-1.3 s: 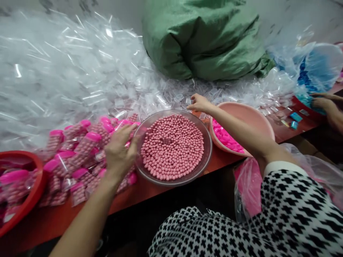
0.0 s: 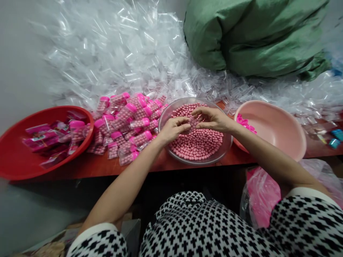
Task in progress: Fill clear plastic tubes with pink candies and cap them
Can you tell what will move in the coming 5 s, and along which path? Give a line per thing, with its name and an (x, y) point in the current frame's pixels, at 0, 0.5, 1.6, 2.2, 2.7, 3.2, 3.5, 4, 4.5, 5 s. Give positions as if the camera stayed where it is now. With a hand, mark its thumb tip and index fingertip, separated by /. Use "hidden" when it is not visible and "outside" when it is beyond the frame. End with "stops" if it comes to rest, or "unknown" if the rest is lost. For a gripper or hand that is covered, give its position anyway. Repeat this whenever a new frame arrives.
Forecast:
clear plastic candy tube: (192, 123) (189, 125) (181, 116) (182, 118) (185, 121) (185, 122) (182, 117) (182, 120) (184, 120) (198, 125)
clear plastic candy tube: hidden hidden (210, 85) (204, 105) (188, 131) (188, 131) (188, 131) (188, 130) (193, 129) hidden
left hand: (194, 127)/(193, 125) (193, 124)/(192, 121) (186, 115)/(183, 114) (188, 119)/(183, 114) (190, 123)/(189, 117) (189, 122)/(188, 116) (187, 120)/(186, 114) (185, 118)/(182, 113) (188, 119)/(185, 114) (202, 124)/(197, 119)
right hand: (195, 128)/(192, 118) (193, 127)/(195, 122) (211, 85)/(207, 83) (204, 106)/(197, 104) (190, 123)/(188, 121) (189, 120)/(184, 117) (193, 112)/(188, 108) (194, 132)/(192, 133) (246, 123)/(242, 118) (258, 120)/(254, 118)

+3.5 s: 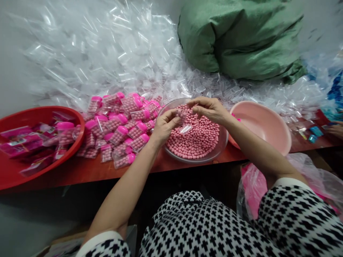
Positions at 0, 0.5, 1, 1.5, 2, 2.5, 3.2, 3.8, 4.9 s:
clear plastic candy tube: (181, 116) (180, 119) (183, 118) (197, 123) (202, 129) (189, 126) (189, 134) (188, 129) (101, 103)
pink plastic cap: hidden hidden hidden (248, 117) (212, 117) (194, 121) (194, 131) (193, 122) (113, 99)
left hand: (186, 119)/(184, 113) (183, 117)/(180, 112) (187, 117)/(182, 113) (200, 122)/(196, 117) (205, 127)/(202, 123) (192, 129)/(193, 122) (190, 135)/(196, 133) (190, 128)/(190, 122) (106, 103)/(107, 97)
right hand: (192, 110)/(186, 107) (192, 131)/(189, 132) (239, 122)/(235, 117) (250, 118)/(246, 117) (210, 123)/(211, 114) (195, 126)/(189, 117) (196, 135)/(189, 131) (199, 116)/(196, 118) (185, 117)/(187, 117)

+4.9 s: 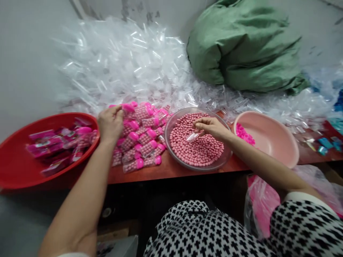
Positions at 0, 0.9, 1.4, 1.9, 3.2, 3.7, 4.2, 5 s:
clear plastic candy tube: (117, 112) (126, 106) stops
clear plastic candy tube: (193, 136) (190, 137) (182, 139) (192, 129) (189, 128) (194, 127) (194, 129) (199, 134)
pink plastic cap: (127, 108) (134, 105) stops
pink plastic cap: hidden hidden hidden hidden hidden (239, 128) (239, 115) (205, 139)
left hand: (122, 112)/(123, 106) (179, 124)/(182, 119) (174, 129)/(177, 123) (194, 133)/(195, 128) (195, 128)/(189, 124) (202, 127)/(196, 123) (199, 131)/(197, 125) (200, 138)/(203, 134)
right hand: (193, 126)/(194, 126) (190, 137)/(190, 139) (186, 144)/(185, 143) (194, 135)/(193, 129) (208, 137)/(207, 131) (239, 132)/(236, 128) (240, 120)/(238, 123) (208, 139)/(199, 132)

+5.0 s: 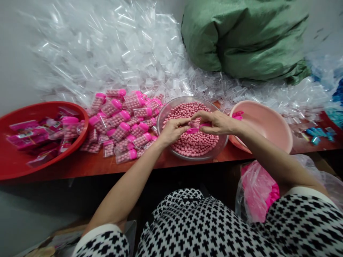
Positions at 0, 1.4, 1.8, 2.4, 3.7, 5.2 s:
clear plastic candy tube: (192, 124) hidden (202, 122) (189, 129) (192, 133) (127, 100)
pink plastic cap: (198, 128) (212, 106) (218, 112) (192, 121) (196, 129) (133, 97)
right hand: (201, 129)/(192, 122) (211, 119)/(204, 121) (215, 125)/(214, 119) (194, 130)/(196, 130) (194, 140)/(185, 120) (209, 102)/(208, 97)

